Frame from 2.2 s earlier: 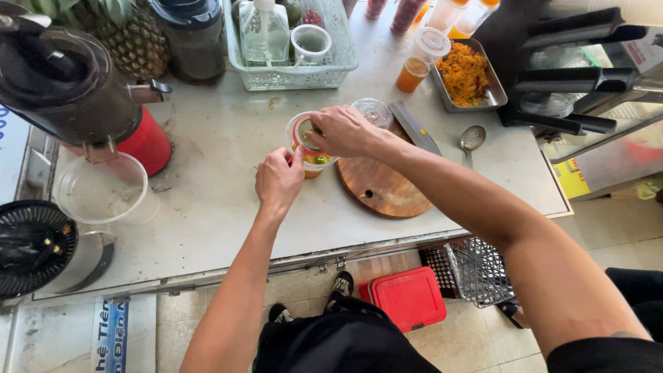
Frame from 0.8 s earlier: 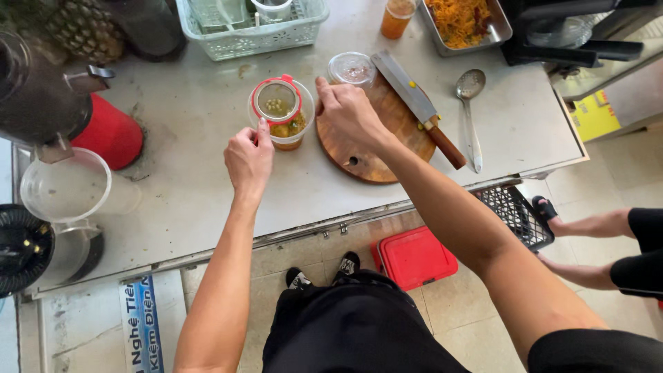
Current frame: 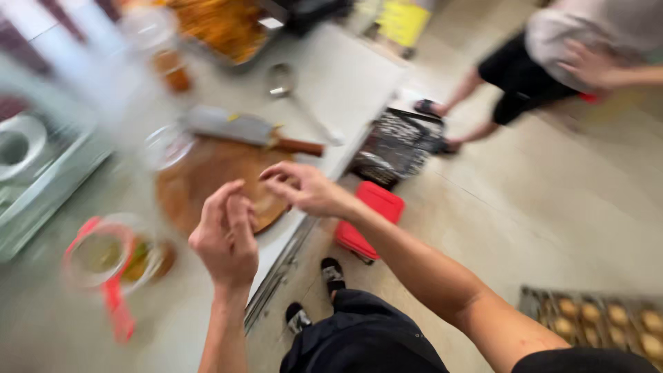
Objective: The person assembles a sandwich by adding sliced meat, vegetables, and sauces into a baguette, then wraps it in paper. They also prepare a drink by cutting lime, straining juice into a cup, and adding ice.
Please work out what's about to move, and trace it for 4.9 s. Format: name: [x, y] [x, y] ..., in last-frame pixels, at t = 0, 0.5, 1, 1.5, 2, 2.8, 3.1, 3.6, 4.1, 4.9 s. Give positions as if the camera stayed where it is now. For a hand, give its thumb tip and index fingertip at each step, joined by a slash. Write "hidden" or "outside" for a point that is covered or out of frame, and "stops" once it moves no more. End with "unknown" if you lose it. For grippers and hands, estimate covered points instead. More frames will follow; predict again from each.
left hand: [235, 198]/[239, 187] [546, 231]/[547, 235] outside outside outside outside outside outside outside outside
right hand: [271, 187]/[264, 178] [577, 232]/[570, 221] outside outside outside outside outside outside outside outside

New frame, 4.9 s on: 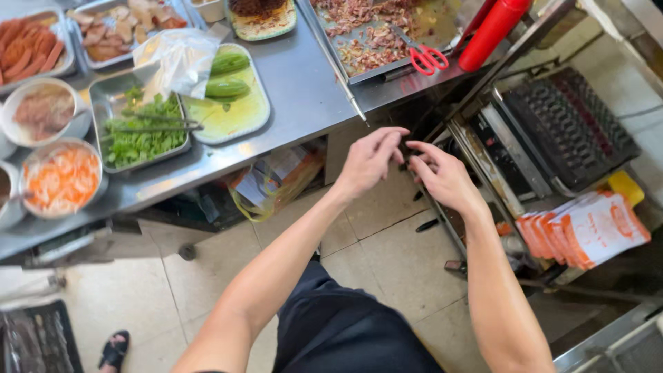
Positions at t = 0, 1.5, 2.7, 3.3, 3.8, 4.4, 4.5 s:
white and orange paper sandwich sleeve: [605, 228] [536, 170] [259, 148] [468, 162] [471, 140] [548, 100] [543, 101]
metal tongs: [153, 124] hidden [166, 78] [524, 87] [510, 172] [545, 132] [552, 127]
sandwich press lid with checkered cloth cover: [570, 126] [570, 126] [570, 126] [570, 126] [567, 124] [596, 102] [596, 102]
left hand: [393, 139]/[403, 135] [560, 152]/[562, 144] [240, 155]/[241, 156] [469, 137]/[470, 132] [488, 121]/[492, 118] [565, 76]/[568, 66] [561, 77]/[562, 69]
right hand: [412, 163]/[408, 146] [597, 145]/[592, 139] [215, 93]/[212, 88] [520, 127]/[510, 121] [502, 195]/[496, 192] [527, 148]/[523, 147] [532, 142]/[530, 142]

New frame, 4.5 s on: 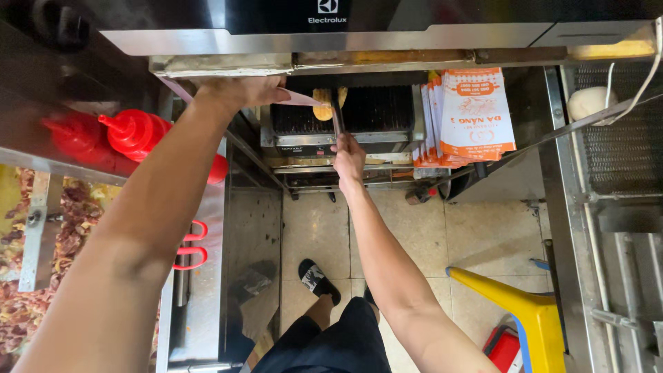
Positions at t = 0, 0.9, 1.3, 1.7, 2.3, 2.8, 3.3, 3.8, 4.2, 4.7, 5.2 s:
white and orange paper sandwich sleeve: [299, 98] [309, 178] [223, 287] outside outside outside stops
metal tongs: [338, 116] [431, 224] [334, 254] outside outside outside [52, 363] outside stops
toasted baguette sandwich: [326, 103] [376, 180] [249, 247] outside outside outside outside outside outside outside hidden
sandwich press lid with checkered cloth cover: [337, 73] [338, 106] [320, 121] stops
left hand: [286, 100]/[275, 89] [309, 174]/[295, 168] [214, 280]/[221, 273] outside outside outside outside outside outside outside outside
right hand: [342, 135]/[339, 131] [464, 251]/[452, 236] [382, 245]/[359, 239] [276, 357]/[252, 351] outside outside/[114, 355] [108, 336]/[88, 319] outside outside outside outside

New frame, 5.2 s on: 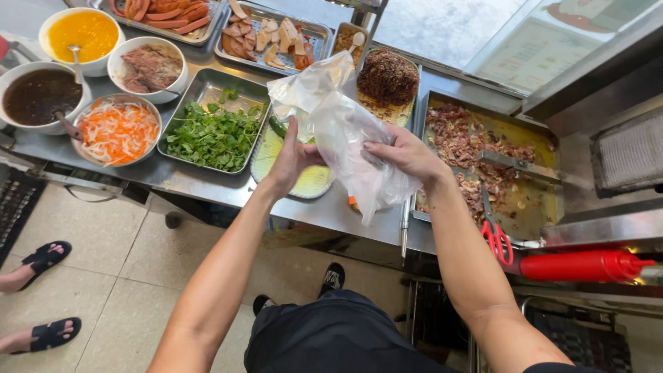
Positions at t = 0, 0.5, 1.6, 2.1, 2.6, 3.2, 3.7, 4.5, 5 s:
white and orange paper sandwich sleeve: [359, 181] [359, 181] [359, 181] [367, 168] [371, 179] [331, 176] [313, 181] outside outside
toasted baguette sandwich: hidden hidden hidden [366, 206] [365, 215] [317, 191] hidden hidden hidden
single clear plastic carrier bag: [363, 155] [363, 192] [290, 166] [285, 184] [306, 181] [325, 167] [307, 174] outside outside
left hand: [299, 120]/[332, 147] [334, 176]/[337, 180] [290, 154]/[260, 121] [254, 168]/[243, 157] [278, 143]/[269, 138] [324, 186]/[314, 170] [265, 166]/[211, 103] outside outside
right hand: [369, 147]/[361, 133] [384, 162]/[390, 138] [317, 140]/[309, 113] [368, 173]/[390, 163] [380, 185]/[374, 186] [347, 183]/[336, 184] [349, 216]/[313, 181] [35, 365]/outside outside

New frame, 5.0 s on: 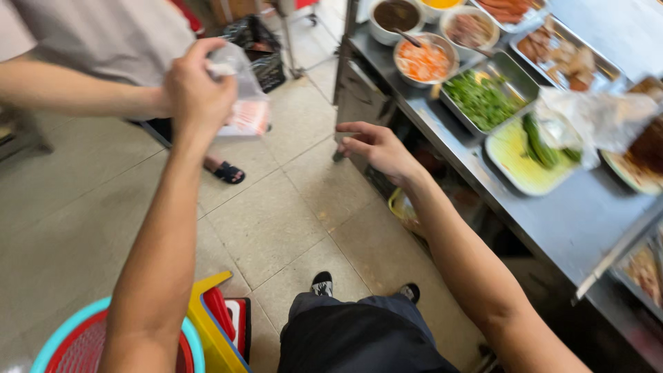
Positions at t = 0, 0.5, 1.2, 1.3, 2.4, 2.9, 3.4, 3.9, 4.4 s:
right hand: [344, 142]/[336, 129] [476, 171]/[472, 157] outside outside [434, 206]/[424, 200] [161, 23]/[151, 0] outside outside outside

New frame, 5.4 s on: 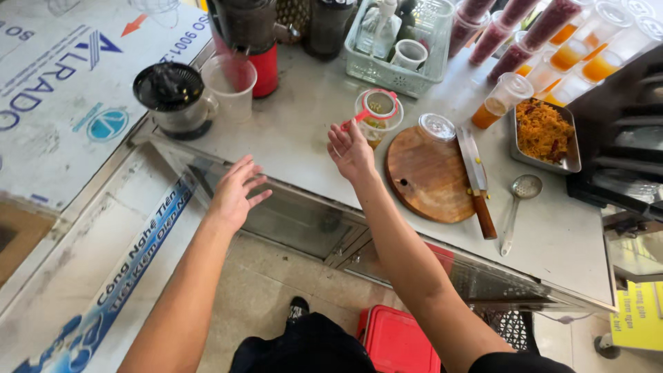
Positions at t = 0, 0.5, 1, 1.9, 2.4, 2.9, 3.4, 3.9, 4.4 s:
small red-rimmed strainer: [379, 104] [340, 98] [254, 80] [237, 87] [238, 92] [238, 92] hidden hidden hidden
clear plastic cup of orange drink with lime: [376, 124] [376, 124] [376, 124] [376, 124] [376, 124] [371, 130] [430, 181] [455, 206] hidden
metal slotted spoon: [517, 205] [517, 205] [517, 205] [517, 205] [517, 205] [517, 205] [515, 204] [572, 321] [481, 372]
left hand: [249, 166]/[250, 157] [252, 106]/[207, 104] [254, 119]/[224, 111] [247, 115]/[221, 99] [309, 124]/[317, 129] [363, 128]/[366, 112] [419, 183]/[414, 159] [443, 203]/[436, 187] [390, 359]/[377, 351]
right hand: [354, 123]/[346, 126] [331, 131]/[326, 127] [262, 117]/[257, 114] [235, 85]/[238, 78] [294, 97]/[297, 89] [475, 256]/[473, 254] [502, 240]/[511, 238] [537, 353]/[534, 344] outside

